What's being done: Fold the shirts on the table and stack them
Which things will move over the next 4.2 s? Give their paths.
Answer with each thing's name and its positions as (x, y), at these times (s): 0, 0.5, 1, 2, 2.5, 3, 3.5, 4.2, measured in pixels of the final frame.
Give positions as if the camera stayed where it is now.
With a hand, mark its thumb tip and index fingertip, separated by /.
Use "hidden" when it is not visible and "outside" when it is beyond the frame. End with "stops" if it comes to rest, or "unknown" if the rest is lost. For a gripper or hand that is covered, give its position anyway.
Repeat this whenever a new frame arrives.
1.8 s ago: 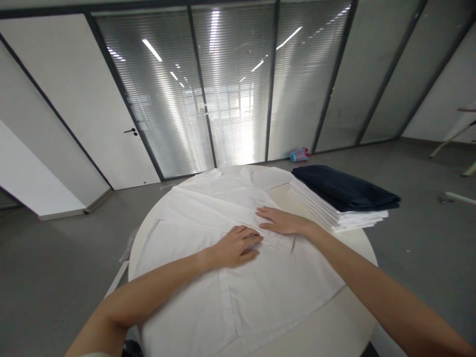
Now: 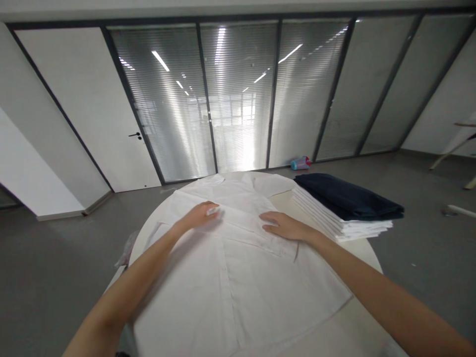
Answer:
white button-up shirt: (227, 246) (225, 245) (223, 245) (223, 244) (224, 248) (229, 243) (234, 240) (232, 235)
left hand: (218, 214)/(220, 208) (199, 212)/(202, 208) (199, 211)/(202, 207) (200, 212)/(202, 208) (180, 187)/(185, 184) (215, 213)/(212, 206) (210, 203)/(204, 197) (194, 217)/(194, 213)

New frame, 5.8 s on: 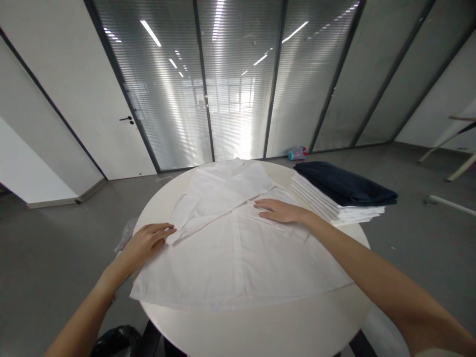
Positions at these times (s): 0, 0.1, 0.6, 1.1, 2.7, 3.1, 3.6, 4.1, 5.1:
white button-up shirt: (237, 226) (237, 227) (236, 226) hidden (227, 227) (231, 230) (232, 232) (233, 232) (227, 229)
left hand: (164, 238)/(177, 232) (163, 240)/(174, 233) (205, 238)/(211, 218) (233, 237)/(238, 233) (241, 266)/(243, 268) (255, 289)/(256, 290) (247, 301)/(255, 294) (208, 226)/(208, 209) (194, 211)/(193, 206)

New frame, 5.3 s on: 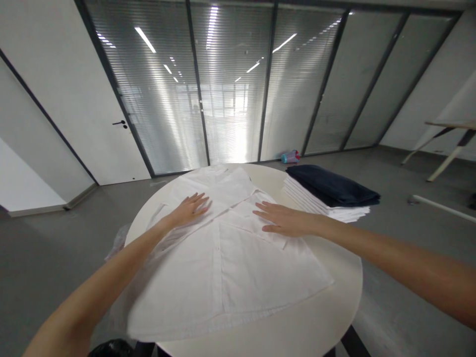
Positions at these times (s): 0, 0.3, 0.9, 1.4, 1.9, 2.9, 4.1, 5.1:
white button-up shirt: (222, 233) (222, 233) (229, 238) (230, 237) (230, 238) (230, 239) (230, 240) (226, 230)
right hand: (263, 229)/(253, 214) (270, 242)/(260, 224) (230, 174)/(232, 176) (225, 170)/(227, 171) (234, 176)/(233, 175) (203, 182)/(208, 177) (241, 176)/(241, 172) (261, 181)/(265, 182)

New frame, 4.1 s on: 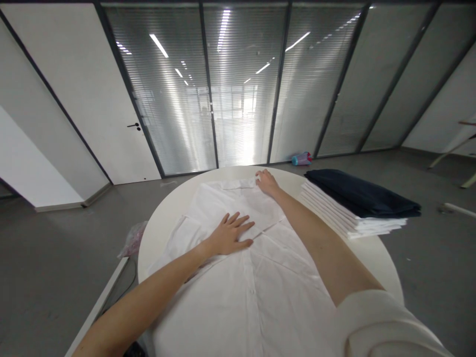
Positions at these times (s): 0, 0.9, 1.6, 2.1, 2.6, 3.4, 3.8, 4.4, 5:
white button-up shirt: (245, 248) (242, 238) (242, 238) (231, 242) (224, 241) (220, 241) stops
left hand: (252, 243)/(255, 224) (301, 260)/(308, 255) (343, 302)/(340, 301) (245, 301)/(252, 297) (233, 304)/(239, 300) (237, 325)/(230, 313) (257, 341)/(272, 296) (286, 339)/(299, 297) outside/(314, 355)
right hand: (255, 180)/(255, 176) (275, 186)/(280, 186) (274, 183)/(277, 180) (246, 181)/(250, 177) (243, 183)/(245, 181) (238, 183)/(243, 179) (237, 184)/(243, 179) (237, 188)/(244, 181) (238, 185)/(246, 178)

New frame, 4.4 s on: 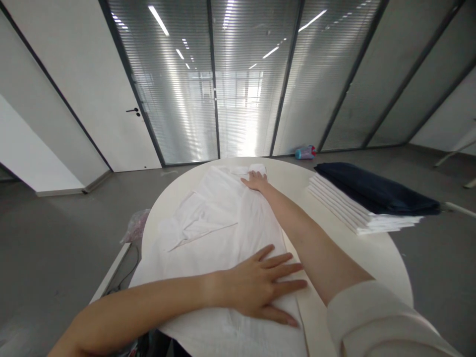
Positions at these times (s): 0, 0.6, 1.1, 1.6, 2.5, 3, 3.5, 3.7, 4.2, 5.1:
white button-up shirt: (227, 236) (227, 236) (228, 240) (237, 231) (235, 230) (250, 226) (252, 227) stops
left hand: (295, 333)/(308, 292) outside/(324, 350) (203, 205)/(203, 197) (203, 208)/(202, 200) (199, 192)/(195, 187) unknown
right hand: (241, 179)/(249, 172) (242, 176)/(251, 169) (239, 227)/(234, 209) (250, 212)/(243, 206) (158, 307)/(162, 312) (175, 303)/(187, 311) (258, 313)/(276, 316) (293, 306)/(303, 310) (310, 302)/(302, 294) (314, 309)/(310, 310)

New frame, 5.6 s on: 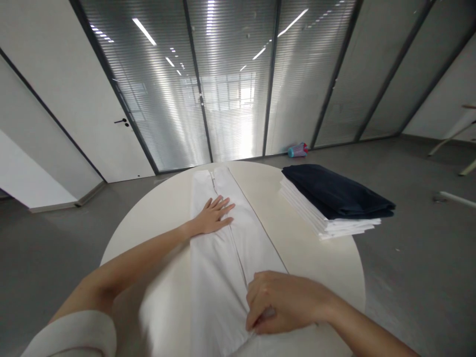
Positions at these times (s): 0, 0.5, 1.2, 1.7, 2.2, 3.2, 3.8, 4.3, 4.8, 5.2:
white button-up shirt: (232, 240) (232, 244) (229, 239) (224, 233) (232, 248) (232, 248) (232, 248) (229, 243) (214, 231) (211, 220)
left hand: (232, 220)/(235, 206) (230, 217)/(235, 205) (219, 182)/(212, 176) (212, 177)/(208, 173) unknown
right hand: (253, 339)/(248, 344) (180, 327)/(167, 286) (190, 350)/(170, 314) (189, 327)/(174, 320) (224, 230)/(238, 244) (253, 204)/(247, 208) (248, 206)/(248, 201) (246, 213)/(243, 206) (250, 234)/(235, 228) (236, 231)/(225, 222)

